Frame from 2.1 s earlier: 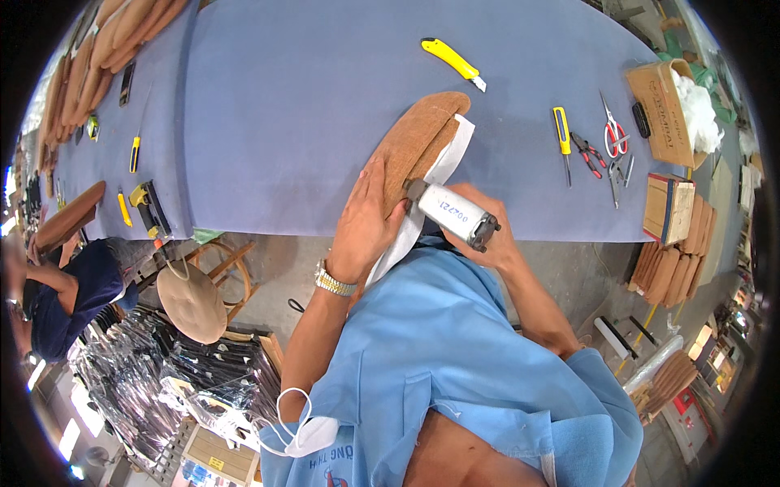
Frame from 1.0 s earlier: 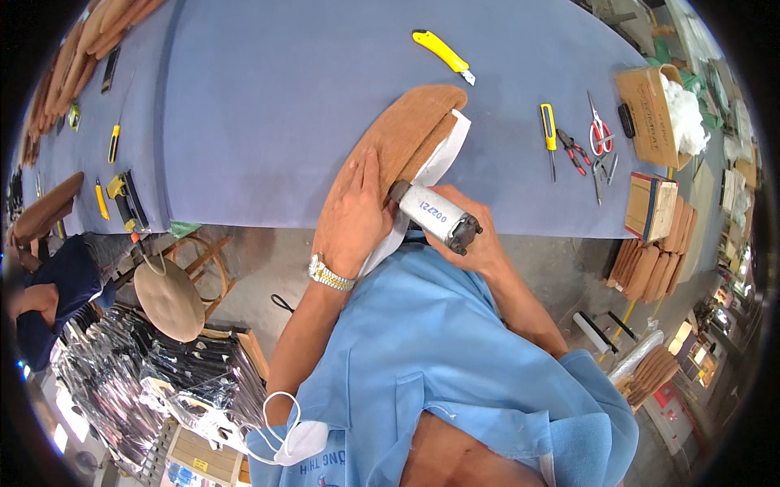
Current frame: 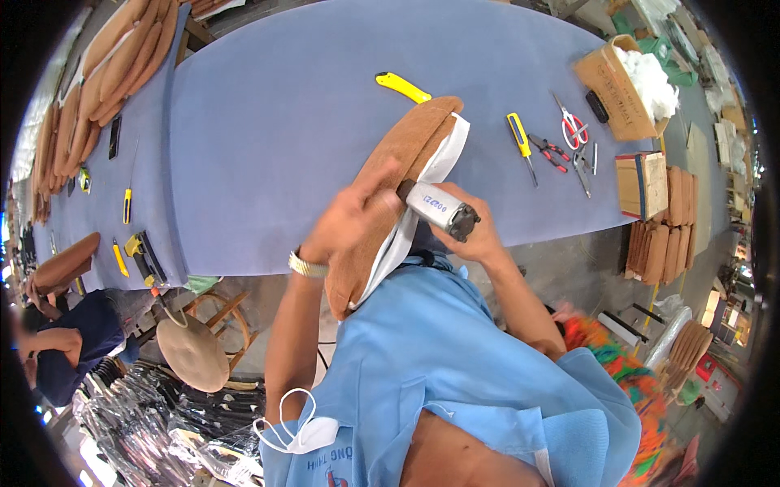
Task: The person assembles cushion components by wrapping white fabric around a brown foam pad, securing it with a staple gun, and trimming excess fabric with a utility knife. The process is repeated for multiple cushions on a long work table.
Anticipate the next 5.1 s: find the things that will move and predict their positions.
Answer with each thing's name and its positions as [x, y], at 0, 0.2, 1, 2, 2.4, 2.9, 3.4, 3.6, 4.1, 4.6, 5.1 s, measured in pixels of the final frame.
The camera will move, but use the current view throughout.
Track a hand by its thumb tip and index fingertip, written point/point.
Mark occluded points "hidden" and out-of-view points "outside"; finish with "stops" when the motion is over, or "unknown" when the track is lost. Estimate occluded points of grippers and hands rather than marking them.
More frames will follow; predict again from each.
silver pneumatic staple gun: [436, 207] [433, 212] [432, 227] [428, 240] [420, 236] [421, 231] [423, 245] [421, 245] [422, 245] [421, 251] [418, 253]
left hand: [388, 195]/[382, 156] [368, 180]/[366, 163] [389, 223]/[364, 180] [383, 224]/[364, 177] [389, 224]/[372, 171] [363, 208]/[361, 182] [380, 236]/[354, 195] [379, 238]/[354, 196] [380, 237]/[354, 194] [380, 240]/[354, 192] [382, 241]/[363, 189]
right hand: [429, 227]/[426, 191] [427, 228]/[423, 193] [423, 241]/[420, 204] [420, 256]/[416, 217] [412, 257]/[407, 216] [414, 246]/[411, 214] [415, 261]/[411, 220] [414, 265]/[408, 222] [416, 262]/[408, 223] [415, 267]/[408, 229] [411, 269]/[405, 235]

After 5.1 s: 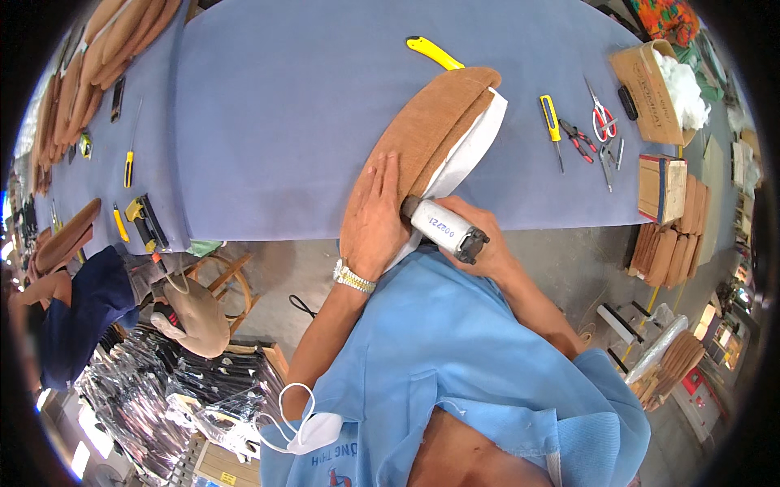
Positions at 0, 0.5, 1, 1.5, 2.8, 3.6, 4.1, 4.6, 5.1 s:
brown cushion with white fabric: [417, 156] [395, 150] [385, 142] [412, 154] [400, 139] [404, 129] [406, 139] stops
silver pneumatic staple gun: [444, 228] [414, 221] [401, 223] [418, 241] [425, 201] [436, 192] [433, 210] [439, 238] [428, 238]
left hand: [404, 211]/[389, 154] [399, 223]/[378, 173] [378, 212]/[359, 170] [387, 221]/[373, 172] [399, 221]/[371, 179] [396, 205]/[372, 165] [392, 209]/[360, 174] [390, 223]/[352, 181] [389, 230]/[357, 185]
right hand: [434, 244]/[431, 207] [418, 245]/[418, 204] [399, 246]/[405, 217] [412, 264]/[411, 213] [426, 224]/[412, 193] [434, 215]/[422, 185] [429, 227]/[418, 194] [432, 255]/[423, 209] [420, 257]/[411, 214]

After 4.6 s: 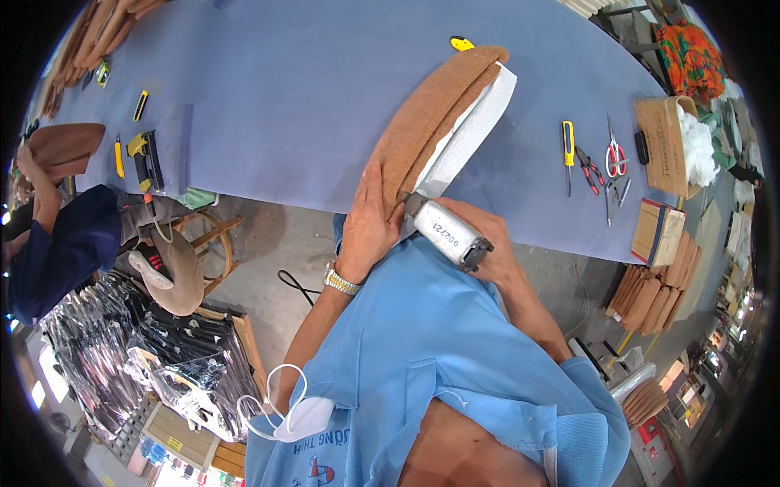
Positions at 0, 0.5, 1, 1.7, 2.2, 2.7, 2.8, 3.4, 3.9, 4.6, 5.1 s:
brown cushion with white fabric: [429, 136] [431, 137] [431, 142] [431, 144] [423, 137] [342, 93] [327, 78] [332, 84] stops
silver pneumatic staple gun: [448, 233] [437, 230] [442, 237] [433, 250] [439, 236] [509, 197] [510, 187] [502, 137] [497, 234] [531, 150] [534, 156]
left hand: [400, 209]/[372, 161] [397, 217]/[375, 165] [401, 222]/[381, 165] [388, 232]/[368, 173] [382, 213]/[360, 163] [316, 114]/[314, 80] [308, 117]/[310, 106] [446, 164]/[422, 107] [430, 235]/[426, 197] [520, 157]/[515, 131] [541, 149]/[535, 125]
right hand: [438, 248]/[438, 201] [427, 248]/[425, 204] [433, 253]/[428, 210] [425, 261]/[423, 220] [431, 246]/[429, 208] [498, 207]/[513, 185] [494, 198]/[507, 184] [510, 131]/[509, 95] [496, 247]/[482, 204] [557, 206]/[552, 204] [595, 184]/[599, 192]

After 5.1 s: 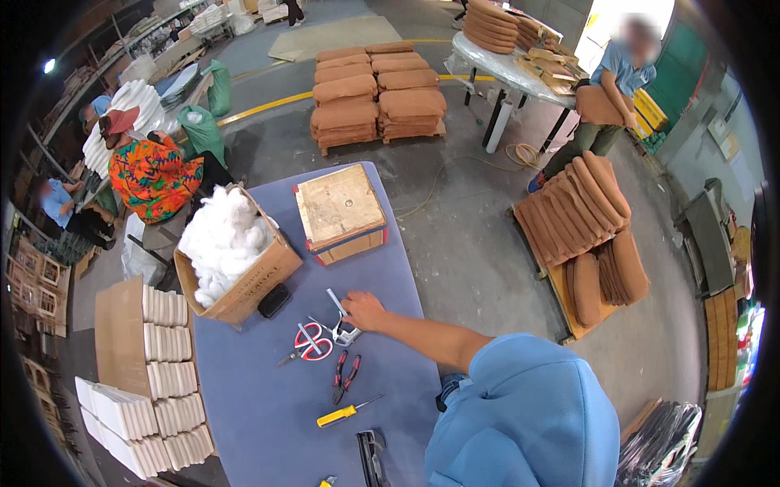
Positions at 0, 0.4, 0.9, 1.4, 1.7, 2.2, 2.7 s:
silver pneumatic staple gun: [370, 459] [372, 461] [380, 470] [393, 479] [397, 482] [385, 468] [379, 450]
strip of staples: [335, 300] [330, 307] [318, 338] [307, 369] stops
strip of staples: [310, 340] [310, 340] [309, 348] [309, 359] hidden hidden hidden
left hand: [362, 463]/[346, 466] [366, 466]/[348, 471] outside outside outside outside/[385, 486] [384, 463]/[366, 464]
right hand: [343, 322]/[347, 309] [345, 310]/[348, 304] [304, 331]/[305, 325] [289, 355]/[287, 348] [369, 463]/[363, 462] [379, 422]/[385, 425] [380, 439]/[379, 442]

